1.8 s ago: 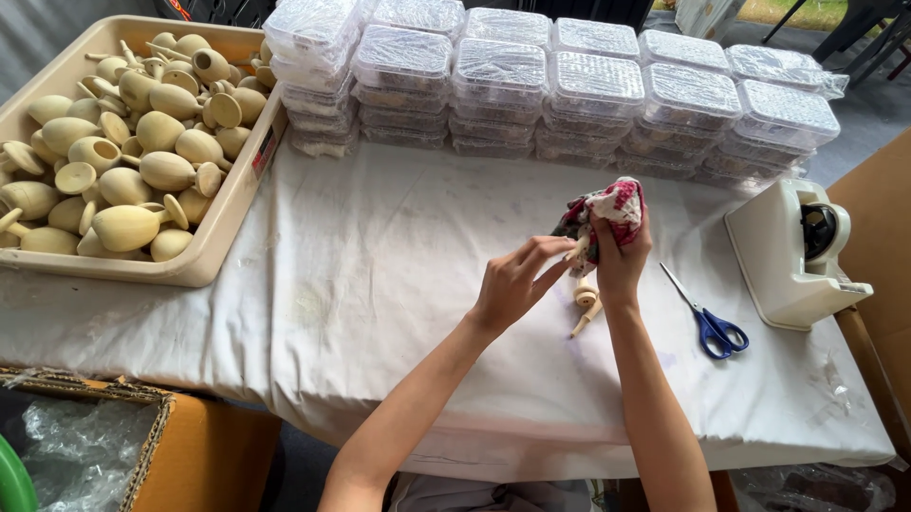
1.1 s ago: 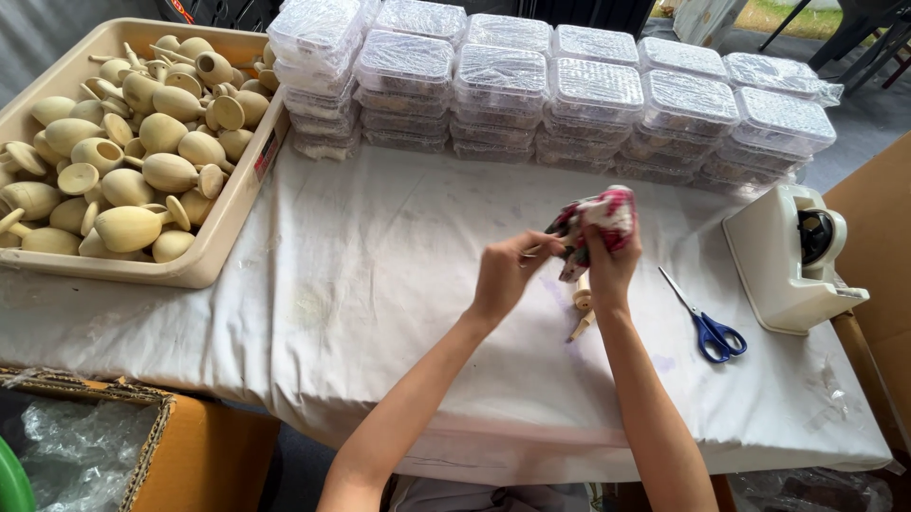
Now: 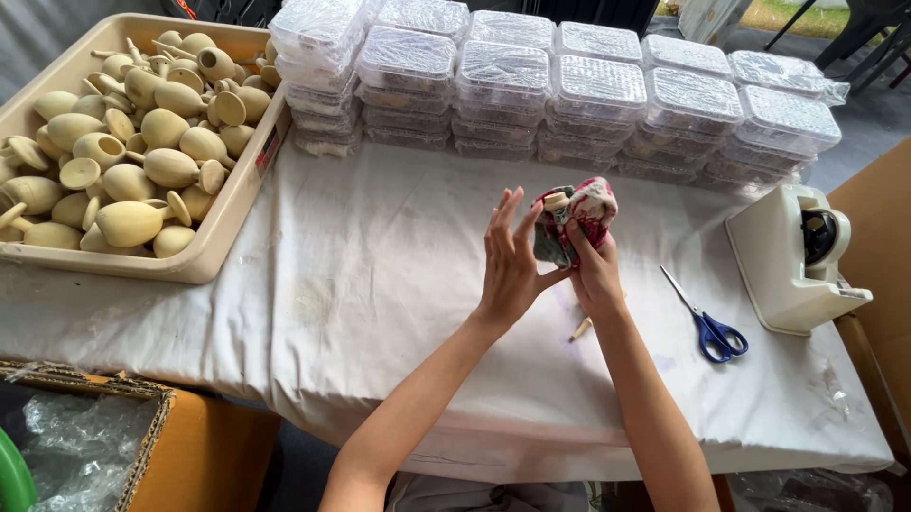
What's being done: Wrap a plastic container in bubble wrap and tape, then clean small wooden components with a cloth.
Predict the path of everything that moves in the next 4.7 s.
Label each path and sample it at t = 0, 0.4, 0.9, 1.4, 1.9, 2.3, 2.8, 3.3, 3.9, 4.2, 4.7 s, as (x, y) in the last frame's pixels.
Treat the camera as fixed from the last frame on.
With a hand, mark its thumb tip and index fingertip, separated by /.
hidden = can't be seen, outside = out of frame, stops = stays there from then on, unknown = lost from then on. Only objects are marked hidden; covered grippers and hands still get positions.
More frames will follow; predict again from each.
red, white and green patterned cloth: (576, 218) (570, 228) (566, 233) (561, 232) (634, 211) (587, 225) (628, 214) (650, 218) (575, 238) (592, 227) (573, 238)
small turned wooden peg: (558, 202) (549, 219) (536, 221) (521, 217) (591, 237) (578, 230) (564, 221) (519, 233) stops
small turned wooden peg: (583, 288) (583, 288) (583, 288) (583, 288) (583, 288) (583, 288) (583, 288) (583, 288) (585, 235) (586, 210) hidden
left hand: (575, 268)/(539, 207) (553, 243)/(548, 200) (540, 230)/(539, 205) (530, 220)/(520, 194) (577, 272)/(571, 255) (566, 275)/(572, 236) (563, 269)/(564, 239) (580, 301)/(602, 275) (569, 269)/(562, 244) (571, 267)/(568, 239) (560, 254)/(542, 195)
right hand: (574, 224)/(567, 211) (568, 226)/(564, 215) (565, 237)/(568, 215) (555, 238)/(562, 214) (651, 214)/(636, 199) (596, 224)/(580, 217) (634, 212)/(629, 202) (678, 215)/(660, 192) (599, 232)/(581, 217) (598, 224)/(590, 214) (585, 231)/(579, 220)

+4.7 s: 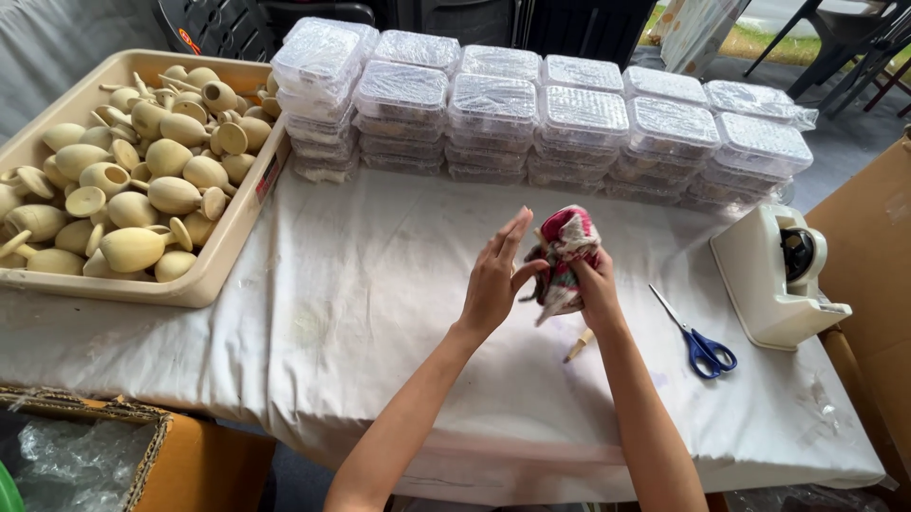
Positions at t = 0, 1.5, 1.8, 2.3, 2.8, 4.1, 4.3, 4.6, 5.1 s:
red, white and green patterned cloth: (562, 256) (579, 235) (573, 231) (552, 251) (565, 248) (612, 243) (580, 248) (573, 242) (611, 236)
small turned wooden peg: hidden hidden hidden hidden (535, 248) (583, 262) (553, 233) (564, 227) (551, 232)
left hand: (549, 271)/(530, 214) (558, 288)/(556, 273) (557, 281)/(550, 247) (539, 256)/(540, 223) (529, 247)/(522, 217) (563, 292)/(576, 284) (546, 266)/(542, 238) (552, 284)/(558, 237) (552, 274)/(553, 250)
right hand: (574, 249)/(568, 239) (588, 236)/(574, 226) (583, 237)/(573, 226) (560, 246)/(550, 241) (576, 244)/(566, 236) (616, 238)/(601, 229) (586, 242)/(565, 230) (573, 246)/(566, 239) (608, 236)/(616, 225)

